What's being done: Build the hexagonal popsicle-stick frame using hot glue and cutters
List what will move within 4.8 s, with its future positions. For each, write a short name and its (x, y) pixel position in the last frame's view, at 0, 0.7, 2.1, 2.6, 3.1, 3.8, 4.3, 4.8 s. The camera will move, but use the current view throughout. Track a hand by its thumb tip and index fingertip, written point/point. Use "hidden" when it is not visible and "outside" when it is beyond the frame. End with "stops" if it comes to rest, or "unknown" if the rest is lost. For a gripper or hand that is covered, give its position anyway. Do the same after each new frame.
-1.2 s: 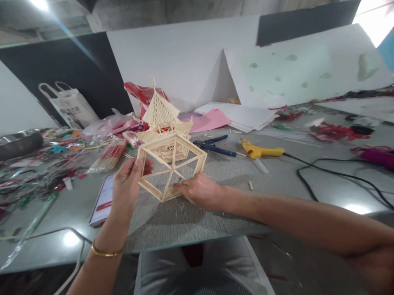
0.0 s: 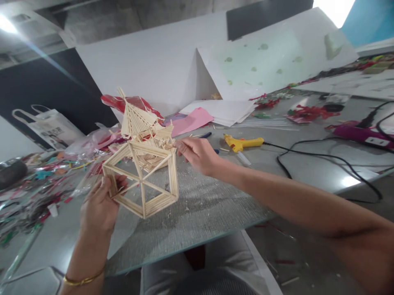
hexagonal wooden stick frame: (141, 180) (146, 180) (161, 191) (160, 193) (163, 193) (162, 193) (159, 193) (159, 193)
left hand: (109, 178)/(115, 175) (117, 178)/(122, 177) (137, 183)/(140, 189) (139, 184)/(141, 183) (139, 186)/(140, 182) (141, 185)/(143, 184) (150, 191)/(155, 189) (160, 205)/(164, 208)
right hand: (176, 144)/(180, 156) (175, 152)/(172, 166) (178, 167)/(182, 174) (165, 193)/(164, 197) (164, 203)/(165, 207) (168, 204)/(166, 207) (172, 190)/(168, 195) (177, 203)/(180, 206)

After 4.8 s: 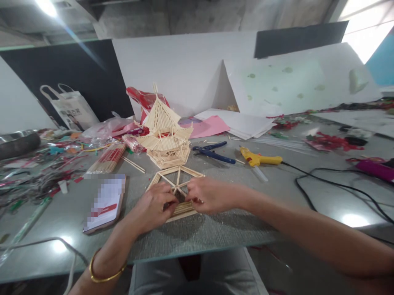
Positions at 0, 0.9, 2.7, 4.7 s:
left hand: (175, 203)/(178, 208) (167, 186)/(170, 185) (161, 157)/(160, 156) (144, 207)/(142, 206)
right hand: (194, 205)/(196, 209) (191, 187)/(184, 191) (219, 155)/(222, 153) (205, 141)/(207, 137)

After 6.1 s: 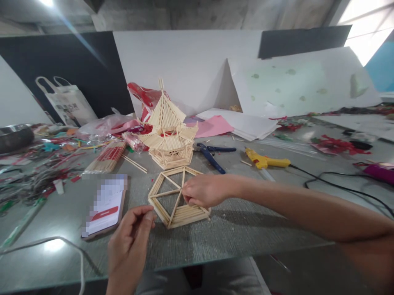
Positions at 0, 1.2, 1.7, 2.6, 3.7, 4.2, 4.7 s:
blue-handled cutters: (211, 153) (211, 153) (211, 153) (211, 153) (214, 155) (218, 157) (213, 170)
short wooden stick piece: (184, 202) hidden (192, 199) (191, 200) (183, 174) (183, 172) (185, 171)
left hand: (152, 213)/(149, 210) (182, 202)/(186, 207) (182, 205)/(184, 213) (186, 203)/(188, 208) (185, 177)/(183, 174) (184, 178)/(183, 175) (182, 178)/(183, 174)
right hand: (191, 203)/(193, 206) (193, 203)/(192, 207) (197, 196)/(196, 203) (202, 203)/(203, 210) (216, 161)/(219, 159) (236, 169)/(230, 160) (230, 182)/(225, 170)

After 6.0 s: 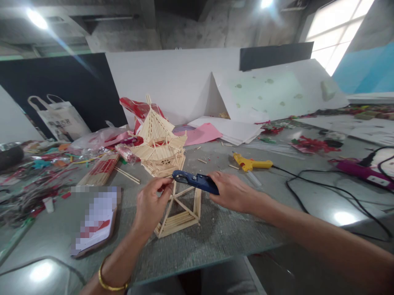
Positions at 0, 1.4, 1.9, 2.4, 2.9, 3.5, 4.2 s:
blue-handled cutters: (196, 180) (194, 181) (205, 169) (198, 179) (203, 160) (200, 162) (206, 174)
short wooden stick piece: (172, 179) (173, 181) (174, 178) (173, 179) (185, 205) (182, 210) (182, 177)
left hand: (171, 184)/(173, 183) (172, 184)/(173, 182) (172, 183)/(174, 180) (172, 184)/(174, 182) (179, 205)/(183, 207) (175, 210)/(179, 215) (179, 182)/(180, 182)
right hand: (212, 192)/(208, 184) (206, 191)/(211, 190) (214, 180)/(217, 175) (209, 192)/(214, 187) (207, 169)/(211, 166) (203, 170)/(207, 165) (217, 187)/(220, 181)

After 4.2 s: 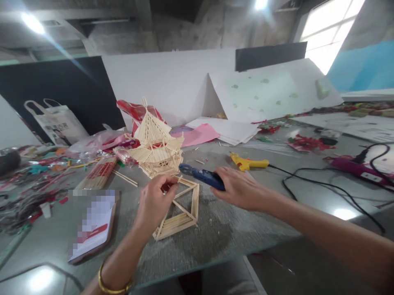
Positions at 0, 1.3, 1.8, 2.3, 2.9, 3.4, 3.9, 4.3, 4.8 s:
blue-handled cutters: (203, 175) (188, 180) (186, 179) (203, 161) (199, 160) (199, 163) (203, 158) (209, 147) (184, 157)
short wooden stick piece: (179, 179) (169, 180) (166, 181) (177, 196) (179, 212) (179, 212) (181, 202) (159, 172) (170, 172)
left hand: (175, 184)/(177, 184) (165, 181)/(166, 182) (163, 182)/(163, 183) (174, 199)/(176, 200) (172, 213)/(178, 218) (172, 213)/(176, 219) (179, 206)/(178, 208) (163, 173)/(159, 169) (174, 178)/(171, 174)
right hand: (213, 188)/(217, 182) (200, 191)/(205, 188) (199, 191)/(205, 188) (210, 171)/(214, 170) (206, 168)/(208, 163) (199, 172)/(207, 163) (200, 167)/(212, 164) (201, 152)/(205, 157) (173, 172)/(176, 171)

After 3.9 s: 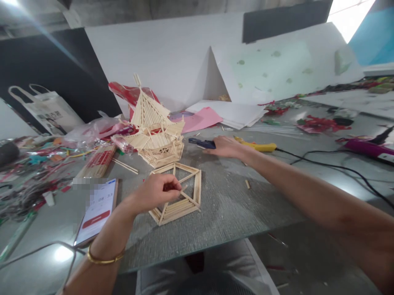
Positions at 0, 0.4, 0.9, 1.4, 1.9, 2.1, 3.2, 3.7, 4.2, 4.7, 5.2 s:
blue-handled cutters: (206, 143) (213, 129) (185, 141) (191, 162) (185, 165) (185, 165) (202, 144) (200, 142) (199, 143) stops
short wooden stick piece: (183, 189) (158, 158) (170, 158) (161, 157) (162, 160) (162, 161) (181, 185) (182, 199) stops
left hand: (181, 193)/(180, 194) (162, 160)/(158, 155) (175, 165)/(171, 160) (164, 162)/(160, 160) (164, 164)/(161, 163) (163, 164)/(160, 163) (178, 188)/(179, 188) (176, 199)/(181, 202) (176, 198)/(181, 202) (175, 199)/(180, 203) (175, 199)/(179, 205)
right hand: (203, 152)/(215, 149) (204, 136)/(208, 141) (173, 158)/(176, 157) (199, 175)/(201, 168) (198, 178)/(199, 172) (197, 177)/(199, 173) (203, 153)/(210, 150) (196, 152)/(207, 145) stops

